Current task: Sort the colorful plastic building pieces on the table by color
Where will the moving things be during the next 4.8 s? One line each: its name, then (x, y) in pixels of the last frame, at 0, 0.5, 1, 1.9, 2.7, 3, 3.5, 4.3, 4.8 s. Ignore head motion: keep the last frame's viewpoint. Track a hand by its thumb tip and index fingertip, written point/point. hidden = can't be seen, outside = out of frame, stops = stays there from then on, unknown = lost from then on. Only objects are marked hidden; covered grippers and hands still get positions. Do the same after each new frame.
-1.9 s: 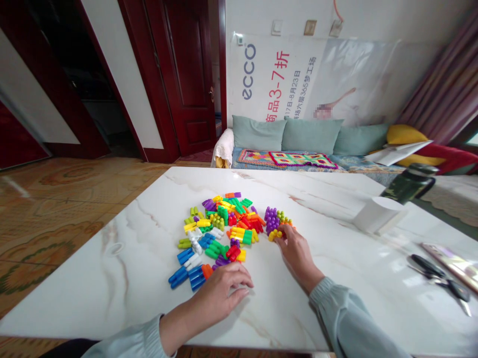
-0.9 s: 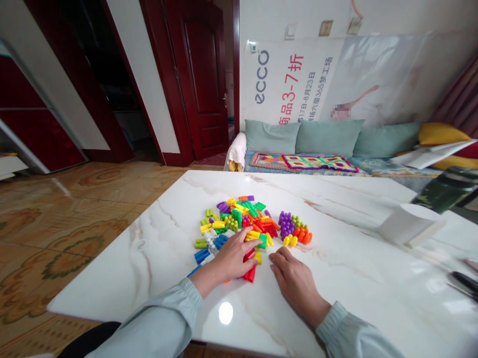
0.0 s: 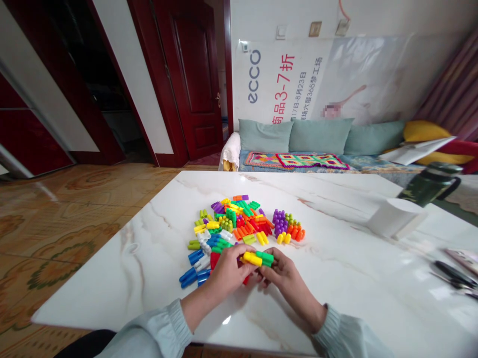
yellow building piece: (252, 259) (223, 235) (230, 240) (230, 240) (230, 240) (230, 240) (230, 240) (233, 241) (257, 274)
green building piece: (265, 259) (273, 260) (267, 263) (259, 290) stops
green building piece: (232, 216) (232, 216) (230, 215) (254, 272) (260, 272) (259, 273) (260, 270) (254, 270) hidden
left hand: (256, 264)/(258, 253) (230, 241)/(231, 236) (224, 224)/(234, 209) (256, 277)/(251, 263) (254, 282)/(258, 269) (255, 284)/(258, 271) (250, 276)/(260, 258) (229, 243)/(240, 237) (258, 269)/(254, 257)
right hand: (259, 266)/(262, 263) (269, 268)/(271, 265) (268, 273)/(264, 264) (254, 282)/(253, 271) (263, 280)/(263, 272) (264, 280)/(262, 273) (274, 284)/(268, 279) (264, 276)/(263, 275) (257, 273)/(259, 270)

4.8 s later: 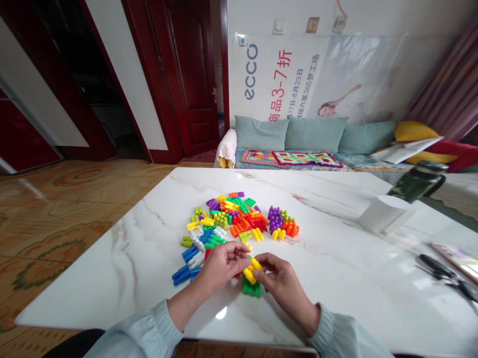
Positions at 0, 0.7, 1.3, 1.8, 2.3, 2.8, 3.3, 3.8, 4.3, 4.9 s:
yellow building piece: (252, 270) (254, 267) (257, 264) (279, 245) (280, 240) stops
yellow building piece: (258, 235) (258, 235) (258, 235) (258, 235) (258, 235) (258, 235) (258, 235) (257, 236) (266, 253) (281, 263)
left hand: (252, 265)/(249, 254) (250, 261)/(255, 258) (255, 262)/(255, 262) (254, 259)/(254, 264) (252, 262)/(253, 265) (252, 264)/(253, 266) (244, 259)/(249, 260) (235, 260)/(246, 259) (237, 264)/(251, 254) (238, 261)/(250, 257)
right hand: (252, 269)/(254, 266) (262, 273)/(256, 258) (257, 270)/(262, 262) (287, 248)/(285, 243) (284, 247)/(287, 244) (285, 245)/(286, 240) (284, 245)/(287, 242) (266, 254)/(246, 240) (279, 267)/(264, 260) (282, 265)/(280, 261)

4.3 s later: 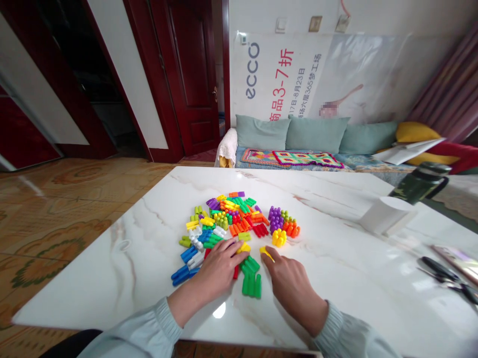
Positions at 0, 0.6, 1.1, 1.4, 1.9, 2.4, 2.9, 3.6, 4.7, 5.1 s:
green building piece: (250, 266) (250, 266) (250, 266) (250, 266) (250, 266) (250, 266) (250, 266) (250, 266) (260, 273) (261, 274)
yellow building piece: (267, 254) (282, 264) (285, 254) (288, 248) stops
yellow building piece: (243, 249) (245, 248) (244, 248) (244, 249) (245, 251) (245, 248) (248, 254) (265, 258) (279, 250) (280, 246)
left hand: (237, 264)/(251, 255) (238, 262)/(250, 257) (239, 262)/(250, 257) (239, 262)/(250, 258) (240, 261)/(248, 263) (239, 255)/(245, 256) (237, 256)/(250, 254) (254, 266)/(264, 265) (258, 285)/(262, 275) (257, 286)/(262, 276)
right hand: (279, 268)/(264, 261) (282, 267)/(281, 262) (283, 254)/(283, 251) (286, 250)/(290, 245) (275, 250)/(276, 242) (264, 264)/(256, 254) (263, 263)/(254, 256) (268, 263)/(264, 258) (275, 265)/(272, 259) (275, 259)/(274, 252)

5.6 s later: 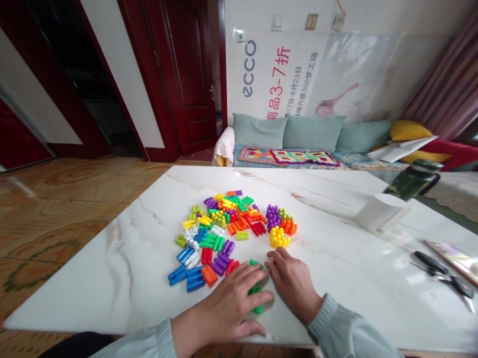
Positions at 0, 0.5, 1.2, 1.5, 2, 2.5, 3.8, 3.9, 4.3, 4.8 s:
green building piece: (256, 298) (248, 276) (248, 274) (248, 273) (248, 273) (248, 273) (242, 266) stops
green building piece: (256, 267) (244, 255) (243, 254) (244, 254) (244, 254) (244, 254) (242, 249) stops
white building piece: (191, 232) (191, 232) (191, 232) (191, 232) (191, 232) (191, 232) (200, 232) (205, 226) (247, 268) (259, 270)
left hand: (269, 334)/(272, 296) (250, 289)/(260, 276) (249, 285)/(259, 271) (249, 285)/(259, 271) (250, 285)/(259, 271) (250, 285)/(259, 271) (196, 235)/(202, 231) (205, 230)/(208, 228) (246, 271)/(243, 264) (249, 280)/(253, 273)
right hand: (271, 260)/(268, 260) (265, 264)/(262, 267) (264, 267)/(262, 270) (264, 267)/(262, 271) (264, 267)/(262, 271) (264, 267)/(262, 271) (263, 268)/(261, 273) (262, 267)/(258, 270) (249, 274)/(248, 264) (262, 270)/(257, 267)

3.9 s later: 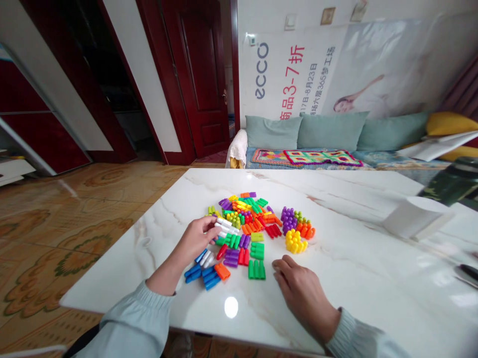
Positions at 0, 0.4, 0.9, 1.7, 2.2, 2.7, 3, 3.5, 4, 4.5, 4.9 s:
white building piece: (222, 226) (264, 269) (276, 272) (315, 243) stops
white building piece: (211, 242) (211, 242) (211, 242) (211, 242) (211, 242) (210, 231) (212, 221) (272, 266) (312, 241) (317, 249) (317, 248)
left hand: (222, 230)/(225, 228) (263, 272)/(259, 266) (266, 282)/(270, 275) (263, 281)/(269, 283) (256, 271)/(262, 275) (202, 237)/(213, 227) (211, 224)/(215, 220) (268, 274)/(266, 266) (275, 282)/(270, 285) (273, 282)/(270, 287) (272, 286)/(270, 291)
right hand: (278, 270)/(274, 273) (266, 276)/(264, 266) (280, 272)/(274, 270) (323, 246)/(318, 240) (325, 244)/(324, 238) (297, 259)/(290, 251) (291, 263)/(284, 257) (274, 276)/(269, 269) (317, 247)/(312, 242) (328, 254)/(324, 247) (321, 255)/(324, 254)

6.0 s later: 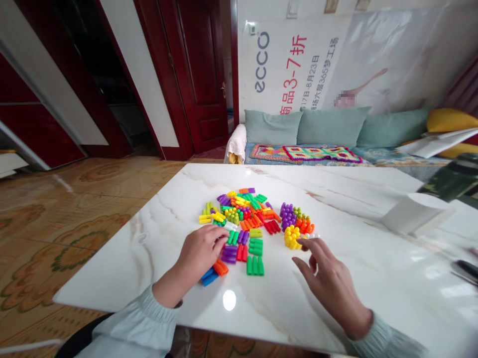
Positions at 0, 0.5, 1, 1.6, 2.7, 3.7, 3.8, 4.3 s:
blue building piece: (214, 230) (214, 230) (214, 230) (220, 223) (277, 276) (294, 268) stops
left hand: (225, 237)/(230, 240) (222, 229)/(226, 229) (208, 223)/(214, 218) (216, 225)/(223, 220) (267, 282)/(268, 271) (267, 285)/(268, 281) stops
right hand: (299, 257)/(299, 244) (287, 263)/(281, 255) (285, 270)/(277, 266) (282, 272)/(275, 268) (279, 279)/(278, 278) (296, 269)/(293, 265) stops

